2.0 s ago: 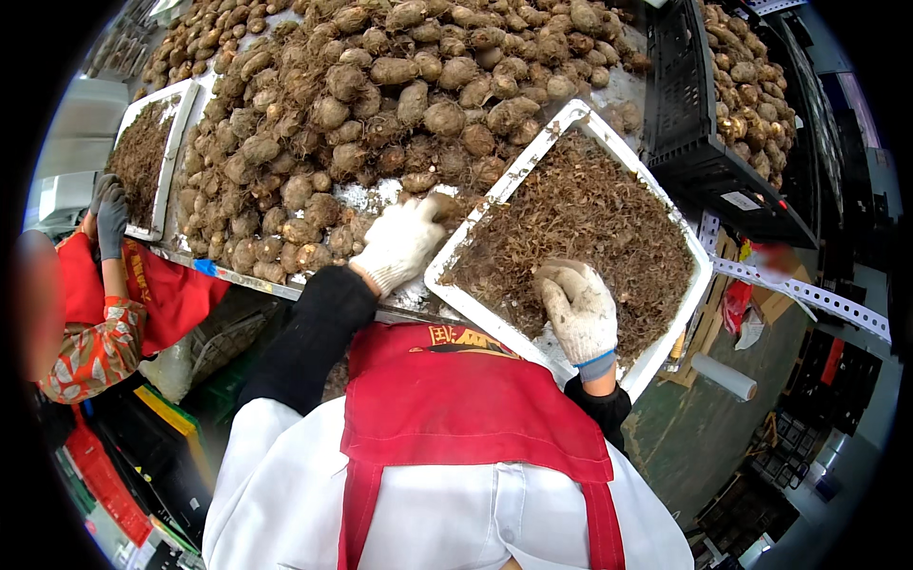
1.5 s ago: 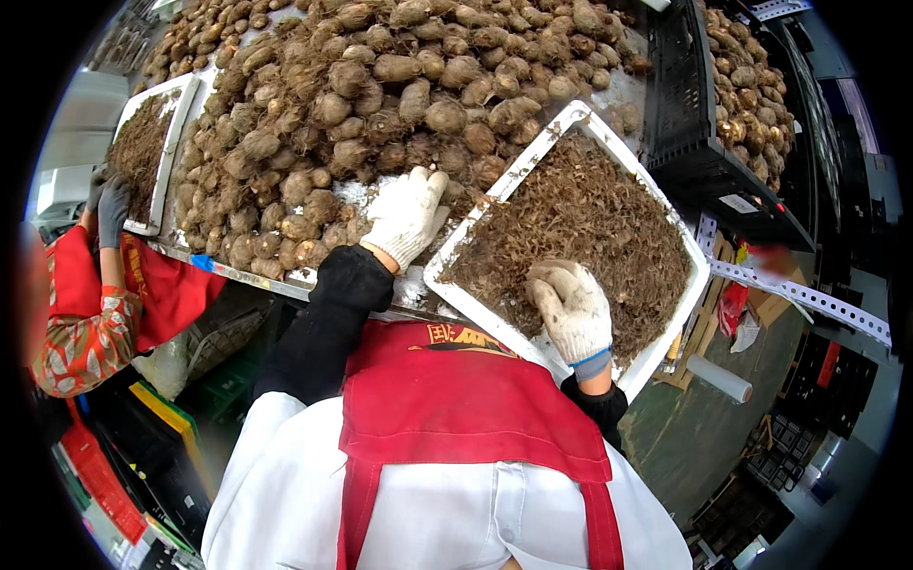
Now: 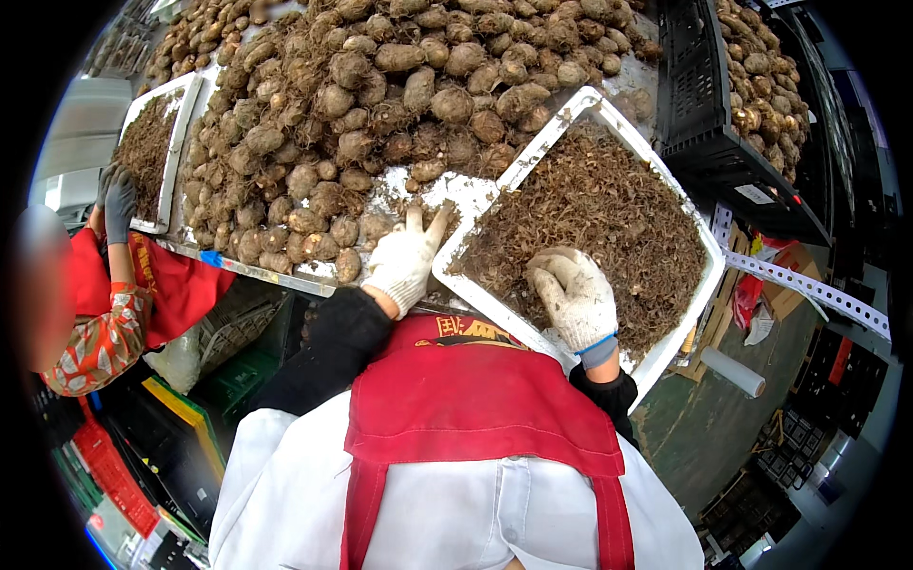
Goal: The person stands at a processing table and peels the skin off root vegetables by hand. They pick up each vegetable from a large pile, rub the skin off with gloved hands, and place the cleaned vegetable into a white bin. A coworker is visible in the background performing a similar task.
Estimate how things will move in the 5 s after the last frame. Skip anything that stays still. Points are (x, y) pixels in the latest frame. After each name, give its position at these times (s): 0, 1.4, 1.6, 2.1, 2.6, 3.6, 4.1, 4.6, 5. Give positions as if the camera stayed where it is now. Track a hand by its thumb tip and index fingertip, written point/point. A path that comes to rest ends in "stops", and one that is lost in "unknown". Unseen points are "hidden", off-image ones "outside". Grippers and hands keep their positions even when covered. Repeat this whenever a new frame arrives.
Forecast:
small oblong taro root: (425, 171) (425, 171) (425, 171) (425, 171) (434, 179) (456, 198) (459, 211) (467, 216) (501, 233)
clump of brown taro peelings: (435, 219) (445, 219) (440, 188) (523, 227) hidden hidden hidden hidden hidden
left hand: (415, 268)/(439, 210) (438, 220)/(439, 204) (445, 190)/(445, 177) (536, 239)/(530, 227) (434, 177)/(421, 161) (454, 201)/(451, 169) (460, 213)/(454, 181) (468, 216)/(464, 185) (482, 227)/(500, 198)
right hand: (539, 278)/(536, 269) (526, 287)/(522, 279) (550, 288)/(546, 278) (635, 288)/(633, 269) (574, 248)/(573, 232) (617, 298)/(617, 280) (619, 254)/(636, 222) (613, 259)/(632, 237) (665, 277)/(685, 239)

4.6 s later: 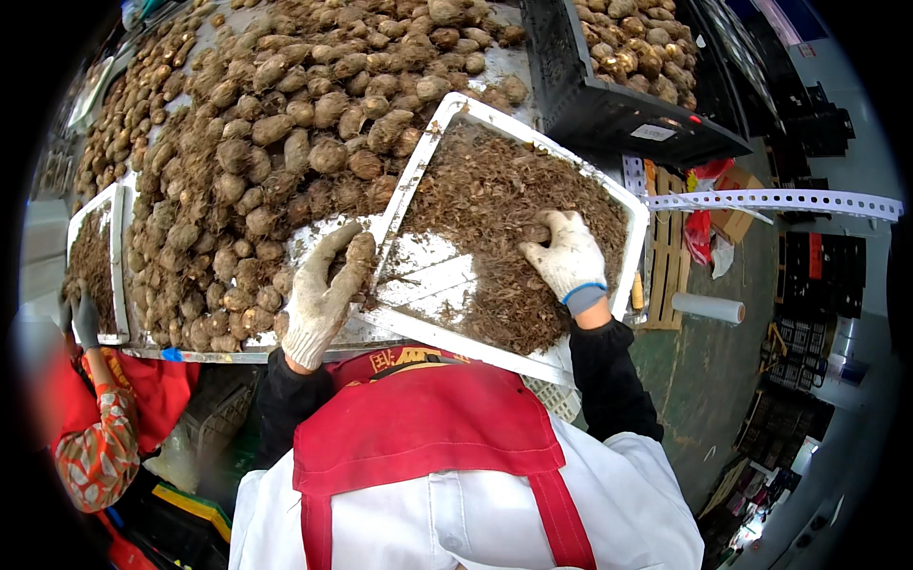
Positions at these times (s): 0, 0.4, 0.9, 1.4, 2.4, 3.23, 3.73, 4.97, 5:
small oblong taro root: (361, 254) (393, 259) (420, 285) (414, 286) (437, 286) (447, 283) (447, 288) (426, 265) (429, 264)
left hand: (360, 253)/(355, 225) (372, 260)/(390, 227) (403, 252)/(428, 262) (395, 233)/(429, 250) (425, 274)/(431, 246) (409, 274)/(424, 267) (421, 280)/(431, 273) (413, 259)/(430, 254) (413, 257)/(428, 255)
right hand: (528, 247)/(541, 219) (580, 247)/(587, 204) (430, 265)/(430, 254) (432, 285)/(428, 264) (450, 289)/(457, 250) (457, 307)/(455, 268) (460, 294)/(447, 275) (452, 269)/(449, 245) (443, 274)/(441, 245)

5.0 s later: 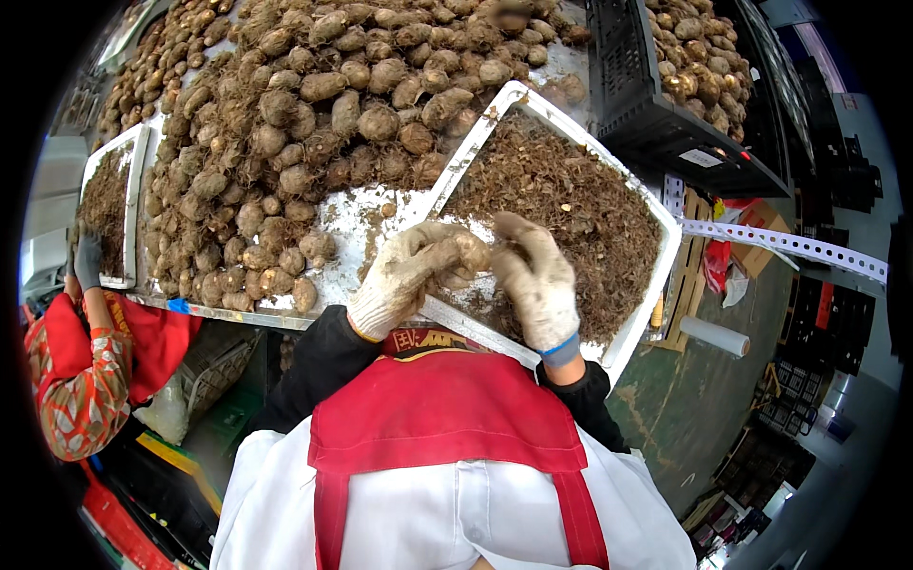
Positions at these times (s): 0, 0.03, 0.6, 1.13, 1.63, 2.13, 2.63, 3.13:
small oblong taro root: (469, 252) (472, 251) (343, 158) hidden hidden hidden hidden hidden
round hairy taro root: (317, 247) (317, 247) hidden hidden hidden (324, 237) (399, 267) (425, 275)
left hand: (458, 244)/(471, 241) (457, 242)/(469, 241) (317, 142)/(344, 144) (379, 133)/(366, 103) (312, 214)/(308, 205) (332, 254)/(313, 215) (370, 249)/(406, 236) (377, 259)/(431, 248)
right hand: (493, 259)/(493, 234) (483, 263)/(485, 234) (511, 257)/(508, 255) (498, 270)/(496, 262) (487, 282)/(481, 273) (466, 284)/(459, 277) (408, 270)/(403, 224) (471, 218)/(474, 223)

